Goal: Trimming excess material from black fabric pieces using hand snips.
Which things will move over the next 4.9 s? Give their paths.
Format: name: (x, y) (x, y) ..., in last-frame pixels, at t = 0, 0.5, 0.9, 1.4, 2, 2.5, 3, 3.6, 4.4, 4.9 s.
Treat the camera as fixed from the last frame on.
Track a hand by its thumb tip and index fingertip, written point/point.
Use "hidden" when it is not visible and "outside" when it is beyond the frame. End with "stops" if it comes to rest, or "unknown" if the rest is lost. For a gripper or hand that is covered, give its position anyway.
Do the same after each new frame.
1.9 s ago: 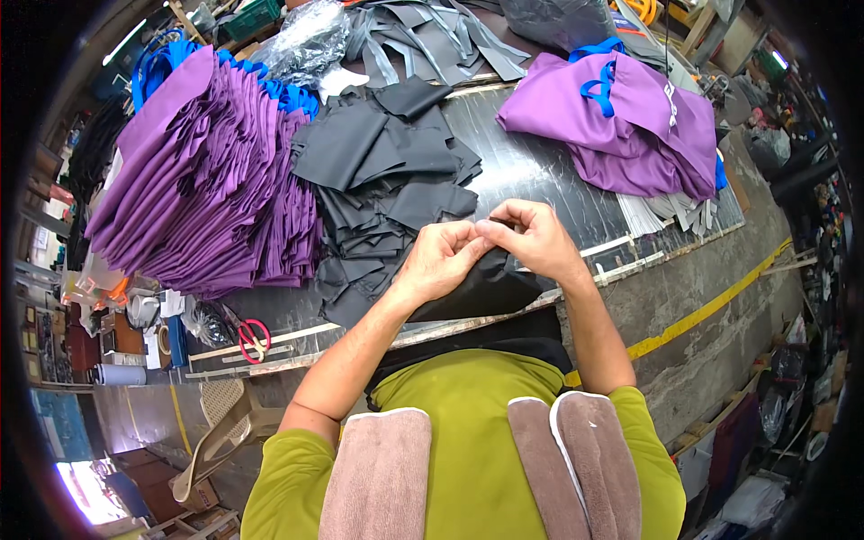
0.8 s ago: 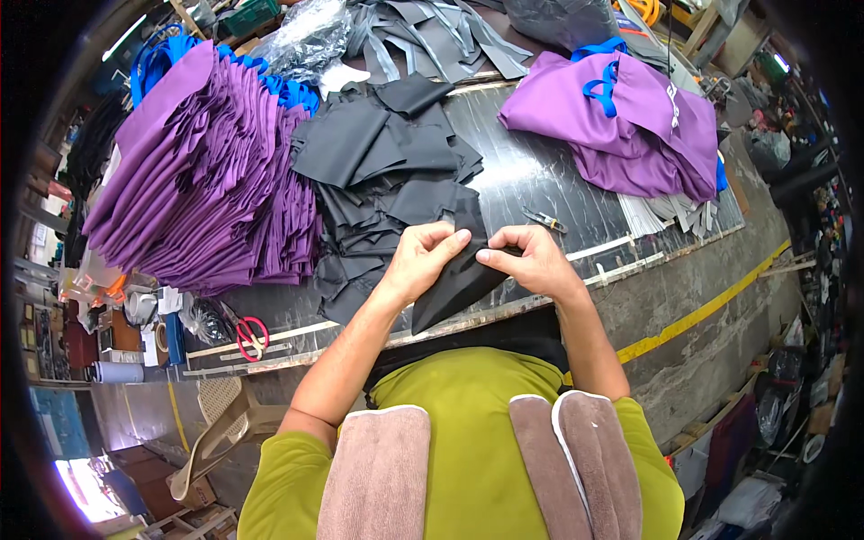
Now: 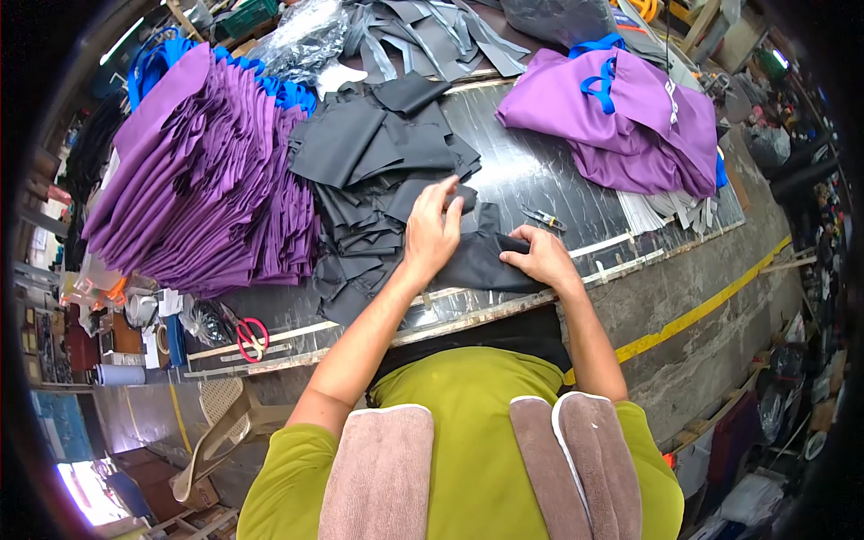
black fabric piece with tab: (481, 259) (486, 254) (483, 266) (488, 265) (530, 152) (527, 176) stops
small metal hand snips: (544, 219) (544, 219) (544, 219) (544, 219) (544, 219) (544, 219) (544, 219) (544, 219) (508, 259) (483, 285)
left hand: (460, 205)/(463, 190) (486, 282)/(488, 245) (474, 289)/(463, 242) (473, 293)/(463, 244) (458, 296)/(447, 252) (443, 308)/(441, 276) (431, 310)/(433, 288) (425, 321)/(432, 302) (377, 326)/(369, 313) (343, 311)/(316, 303)
right hand: (502, 256)/(509, 238) (483, 272)/(496, 235) (493, 285)/(514, 238) (506, 244)/(517, 231) (558, 152)/(567, 148) (580, 213)/(582, 208) (535, 261)/(545, 240) (548, 280)/(556, 253) (546, 216)/(546, 212) (472, 286)/(484, 275)

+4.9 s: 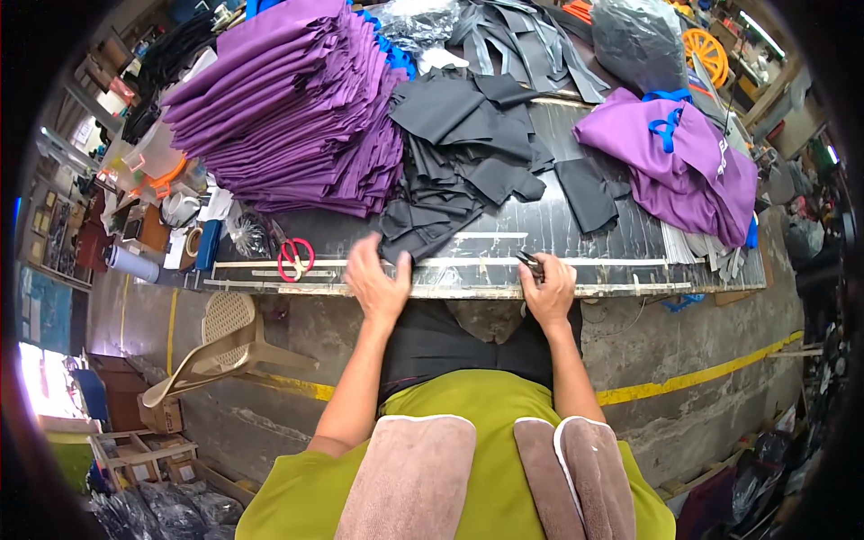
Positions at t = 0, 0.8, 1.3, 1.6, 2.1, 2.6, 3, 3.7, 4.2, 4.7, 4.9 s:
small metal hand snips: (533, 266) (555, 284) (565, 284) (547, 271) (576, 269) (558, 267) (541, 277) (544, 282) (566, 278) (569, 271) (574, 266)
black fabric piece with tab: (416, 240) (500, 289) (490, 289) (502, 294) (494, 212) (487, 257) (482, 244) (505, 244) (490, 254) (515, 266) (504, 259)
left hand: (399, 254)/(377, 239) (474, 279)/(479, 278) (481, 261)/(485, 257) (497, 266)/(490, 256) (491, 260)/(522, 262) (508, 252)/(511, 256) (515, 241)/(509, 262) (524, 249)/(520, 266) (519, 252)/(512, 274) (520, 252)/(527, 264) (529, 248)/(526, 252)
right hand: (524, 264)/(536, 257) (532, 287)/(540, 282) (528, 291)/(552, 286) (514, 283)/(540, 275) (534, 260)/(557, 270) (526, 262)/(543, 267) (533, 280)/(536, 276) (536, 280)/(544, 285) (539, 277)/(552, 278) (553, 262)/(545, 269) (560, 264)/(555, 264)

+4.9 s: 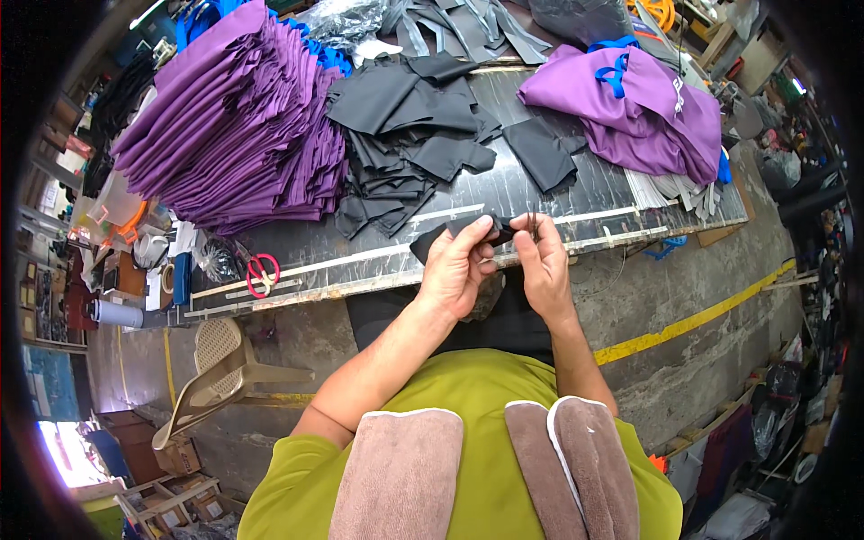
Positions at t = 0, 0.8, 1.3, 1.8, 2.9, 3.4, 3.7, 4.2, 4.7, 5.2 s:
small metal hand snips: (532, 228) (510, 243) (536, 234) (530, 256) (510, 272) (511, 274) (512, 275) (538, 253) (539, 254) (543, 238)
black fabric piece with tab: (456, 234) (447, 236) (433, 237) (477, 238) (483, 235) (486, 236) (484, 233) (491, 248) (488, 255) (476, 242)
left hand: (481, 218)/(480, 223) (491, 222)/(492, 223) (487, 227)/(486, 223) (476, 244)/(482, 241) (490, 246)/(486, 237) (497, 247)/(489, 240) (494, 243)/(485, 238) (493, 254)/(492, 245) (466, 236)/(471, 234) (462, 237)/(463, 227)
right hand: (517, 229)/(513, 230) (497, 246)/(504, 243) (524, 238)/(516, 248) (497, 255)/(500, 253) (513, 250)/(503, 279) (511, 250)/(507, 280) (512, 254)/(508, 282) (516, 249)/(527, 276) (522, 246)/(530, 268) (519, 245)/(516, 249)

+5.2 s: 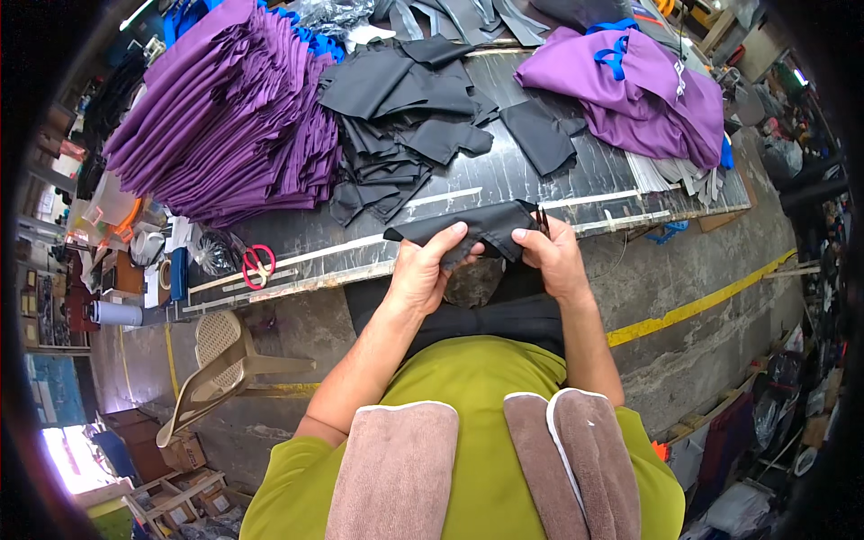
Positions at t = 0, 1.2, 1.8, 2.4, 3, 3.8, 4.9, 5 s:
small metal hand snips: (543, 223) (493, 244) (498, 251) (499, 251) (523, 228) (544, 223) (517, 196) (508, 183)
black fabric piece with tab: (473, 227) (456, 208) (459, 214) (462, 211) (459, 224) (451, 202) (460, 224) (446, 226)
left hand: (458, 223)/(459, 212) (460, 213)/(472, 221) (472, 222)/(478, 229) (468, 219)/(477, 230) (462, 221)/(467, 216) (375, 209)/(388, 185) (413, 202)/(407, 219) (409, 200)/(402, 219)
right hand: (517, 230)/(515, 234) (501, 222)/(485, 250) (506, 222)/(492, 252) (504, 225)/(493, 256) (526, 209)/(521, 222) (517, 227)/(522, 232) (509, 205)/(519, 191) (509, 196)/(519, 182)

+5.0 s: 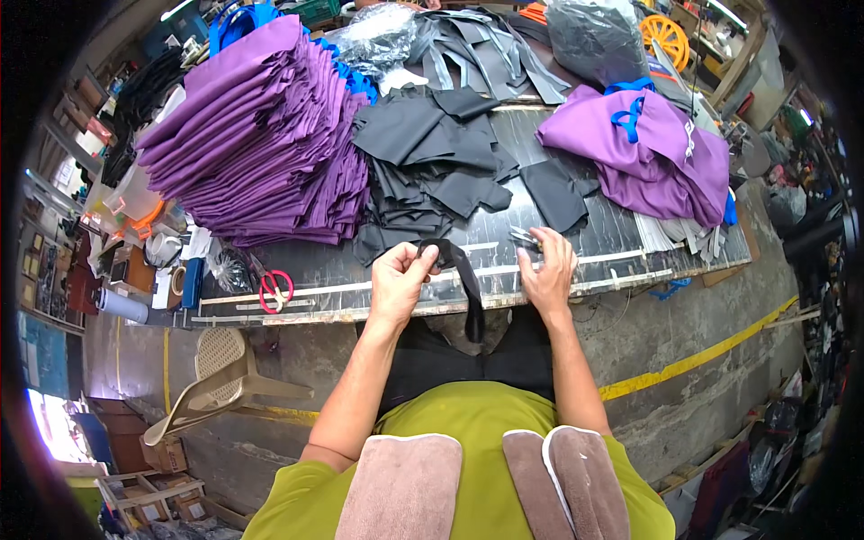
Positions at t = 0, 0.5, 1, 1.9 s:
left hand: (434, 248)/(426, 265) (462, 259)/(447, 256) (465, 284)/(465, 283) (477, 296)/(462, 288)
right hand: (525, 251)/(535, 238) (477, 282)/(485, 279) (503, 288)/(504, 269) (498, 284)/(500, 258)

